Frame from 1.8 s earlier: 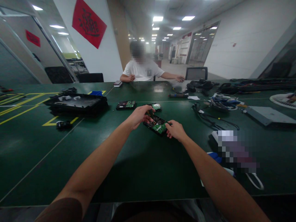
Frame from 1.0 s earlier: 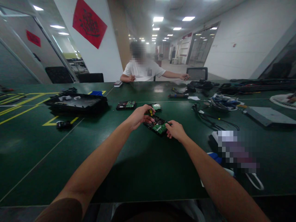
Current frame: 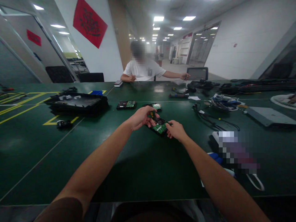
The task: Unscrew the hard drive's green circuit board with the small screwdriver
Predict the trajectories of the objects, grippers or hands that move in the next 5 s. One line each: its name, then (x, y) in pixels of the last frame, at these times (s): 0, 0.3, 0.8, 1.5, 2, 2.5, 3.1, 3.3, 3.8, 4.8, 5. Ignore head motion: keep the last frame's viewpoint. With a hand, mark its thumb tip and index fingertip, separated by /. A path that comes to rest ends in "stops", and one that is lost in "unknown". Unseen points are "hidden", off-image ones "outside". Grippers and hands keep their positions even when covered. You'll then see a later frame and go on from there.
right hand: (166, 124)/(166, 124) (166, 124)/(166, 124) (166, 124)/(166, 124) (166, 124)/(166, 124) (166, 124)/(166, 124) (166, 123)/(166, 124) (182, 117)/(181, 118) (178, 121)/(177, 122) (175, 124)/(175, 124) (173, 123)/(173, 124) (167, 126)/(167, 126)

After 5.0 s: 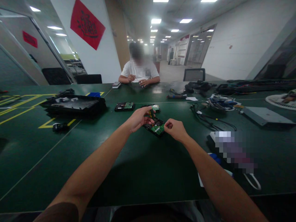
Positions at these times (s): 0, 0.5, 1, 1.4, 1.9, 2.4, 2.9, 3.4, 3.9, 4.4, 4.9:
small black and yellow screwdriver: (151, 113) (151, 114) (150, 113) (148, 115) (147, 115) (146, 114) (146, 115) (148, 115) (144, 109) (147, 111) (147, 112)
left hand: (152, 107)/(155, 111) (152, 107)/(155, 111) (151, 106)/(154, 111) (148, 109)/(151, 114) (148, 110)/(151, 113) (147, 108)/(149, 111) (147, 109)/(150, 112) (148, 109)/(151, 112) (144, 103)/(148, 107) (147, 105)/(150, 109) (148, 105)/(151, 110)
right hand: (165, 127)/(165, 127) (158, 131)/(157, 130) (161, 128)/(160, 128) (167, 122)/(166, 120) (167, 123)/(167, 123) (164, 125)/(166, 127) (162, 126)/(167, 126) (160, 126)/(166, 126) (162, 121)/(167, 124) (158, 131)/(158, 126) (159, 132)/(158, 128)

